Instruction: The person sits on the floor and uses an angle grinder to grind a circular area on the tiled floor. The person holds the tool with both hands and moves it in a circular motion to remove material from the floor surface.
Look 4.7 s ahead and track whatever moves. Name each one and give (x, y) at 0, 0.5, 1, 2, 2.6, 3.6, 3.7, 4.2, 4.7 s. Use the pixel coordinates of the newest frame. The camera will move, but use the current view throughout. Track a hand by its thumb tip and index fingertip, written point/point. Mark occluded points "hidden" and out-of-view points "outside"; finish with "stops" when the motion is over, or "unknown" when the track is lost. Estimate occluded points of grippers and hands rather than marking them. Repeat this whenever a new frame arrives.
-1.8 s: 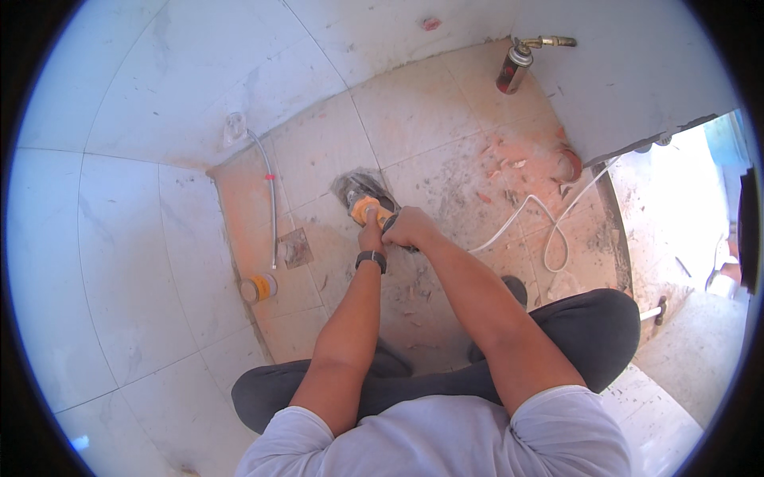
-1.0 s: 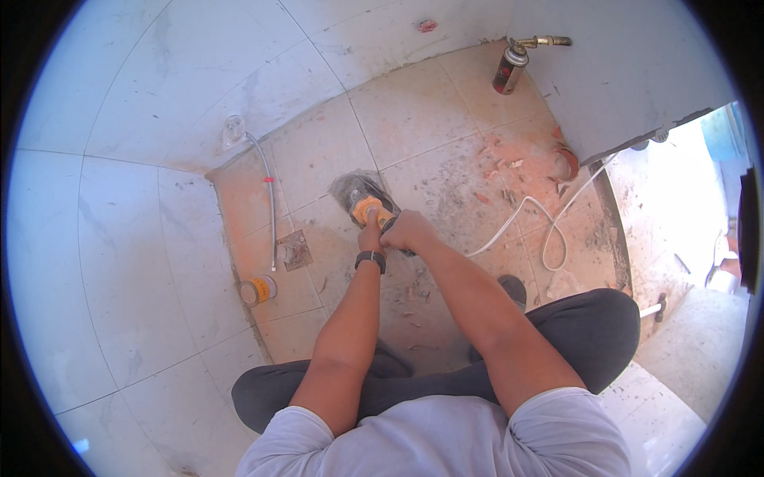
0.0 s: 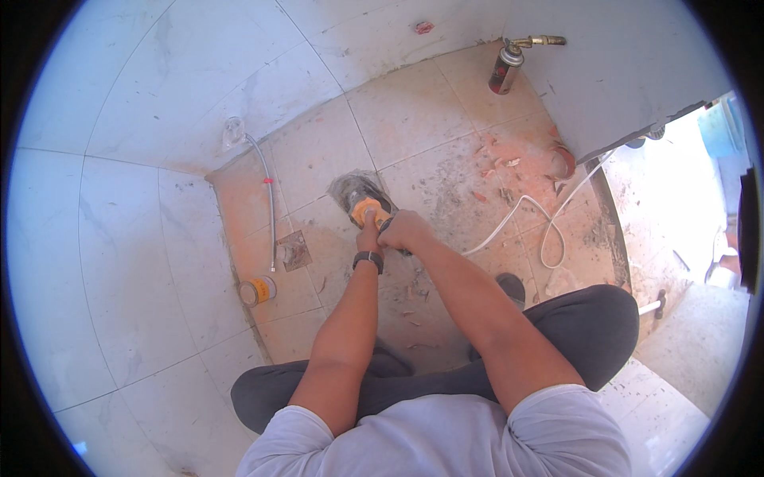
orange corded angle grinder: (368, 211) (366, 213) (365, 213) (368, 212) (367, 212) (346, 226) (348, 226) (365, 219) (389, 194)
left hand: (368, 207)/(379, 220) (366, 210)/(378, 221) (364, 210)/(377, 220) (369, 209)/(378, 222) (366, 208)/(378, 220) (343, 221)/(356, 221) (345, 220)/(357, 221) (367, 215)/(373, 221) (401, 193)/(399, 200)
right hand: (384, 243)/(398, 234) (385, 245)/(396, 234) (386, 244)/(395, 236) (385, 244)/(396, 236) (385, 244)/(397, 233) (382, 256)/(385, 236) (382, 258)/(387, 239) (389, 254)/(399, 239) (411, 235)/(420, 219)

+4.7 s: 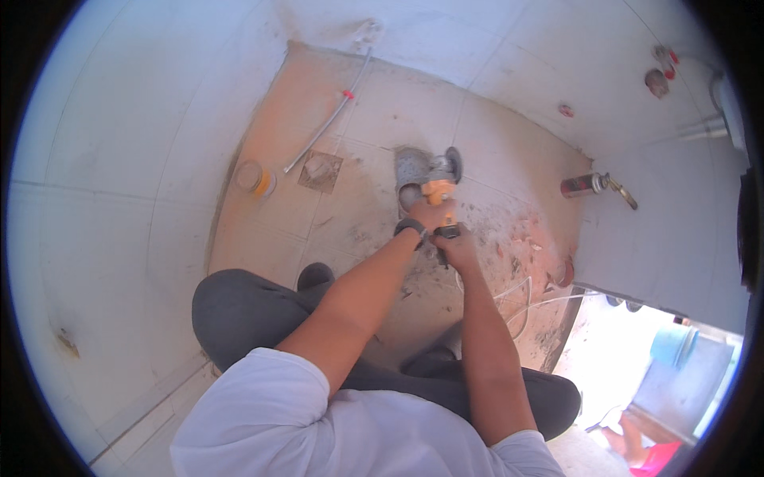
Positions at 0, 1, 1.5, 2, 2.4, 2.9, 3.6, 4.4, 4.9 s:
orange corded angle grinder: (441, 194) (419, 200) (401, 194) (406, 193) (404, 191) (406, 191) stops
left hand: (453, 202)/(439, 204) (435, 201)/(415, 211) (393, 191)/(397, 200) (395, 187)/(397, 198) (393, 188)/(389, 197) (399, 189)/(392, 199) (402, 188)/(394, 202) stops
right hand: (434, 239)/(446, 231) (425, 243)/(434, 233) (411, 237)/(420, 232) (419, 232)/(417, 229) stops

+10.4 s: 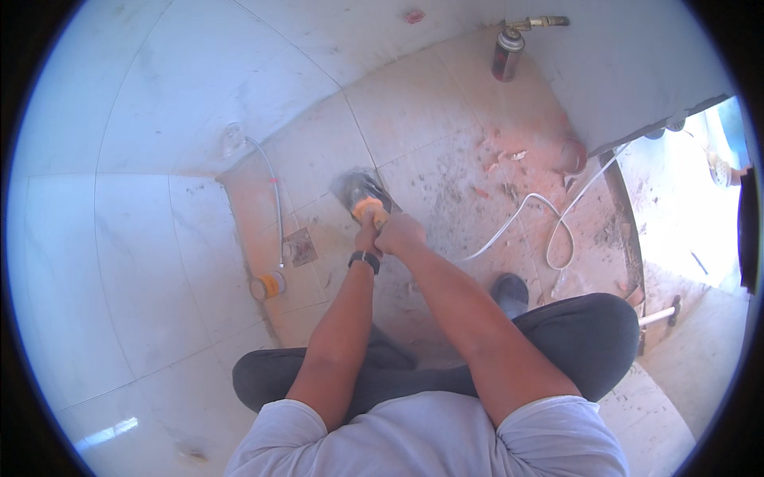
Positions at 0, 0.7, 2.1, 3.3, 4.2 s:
orange corded angle grinder: (369, 210) (406, 165) (458, 121) (608, 89) hidden
left hand: (365, 207)/(379, 218) (421, 156)/(428, 160) (456, 203)/(459, 216) (541, 462)/(519, 385) unknown
right hand: (385, 246)/(391, 235) (452, 231)/(445, 188) (471, 156)/(485, 139) outside/(606, 471) unknown

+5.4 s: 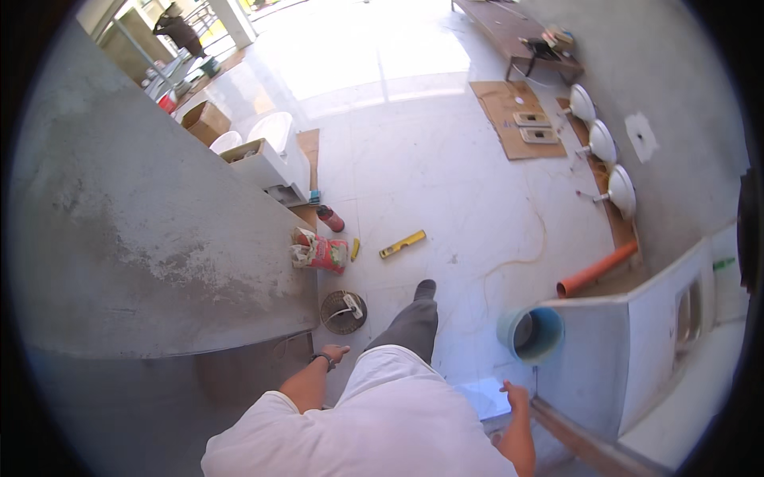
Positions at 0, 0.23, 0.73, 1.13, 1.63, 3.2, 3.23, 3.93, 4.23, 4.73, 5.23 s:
left hand: (349, 348)/(343, 351) (369, 313)/(360, 317) (376, 182)/(359, 190) (424, 243)/(425, 267) (245, 19)/(207, 21) (367, 108)/(371, 123) (368, 107)/(373, 122) (259, 85)/(256, 97) (276, 88)/(280, 96) (208, 92)/(209, 99) (220, 84)/(225, 88)
right hand: (503, 386)/(501, 394) (525, 348)/(525, 354) (558, 194)/(559, 200) (546, 120)/(544, 114) outside (407, 37)/(413, 43) (406, 35)/(410, 41) (294, 28)/(294, 29) (263, 30)/(264, 30) (276, 37)/(283, 37) (226, 47)/(230, 47)

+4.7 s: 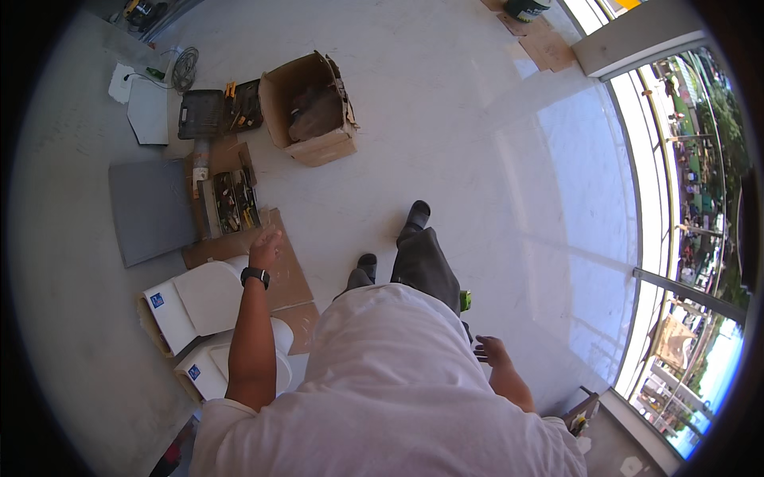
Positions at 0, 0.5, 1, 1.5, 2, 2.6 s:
left hand: (278, 234)/(275, 229) (337, 218)/(335, 228) (293, 53)/(292, 58) (280, 20)/(285, 24) (242, 3)/(243, 12) outside/(208, 1)
right hand: (477, 335)/(478, 338) (517, 127)/(520, 131) (470, 29)/(474, 36) outside outside outside

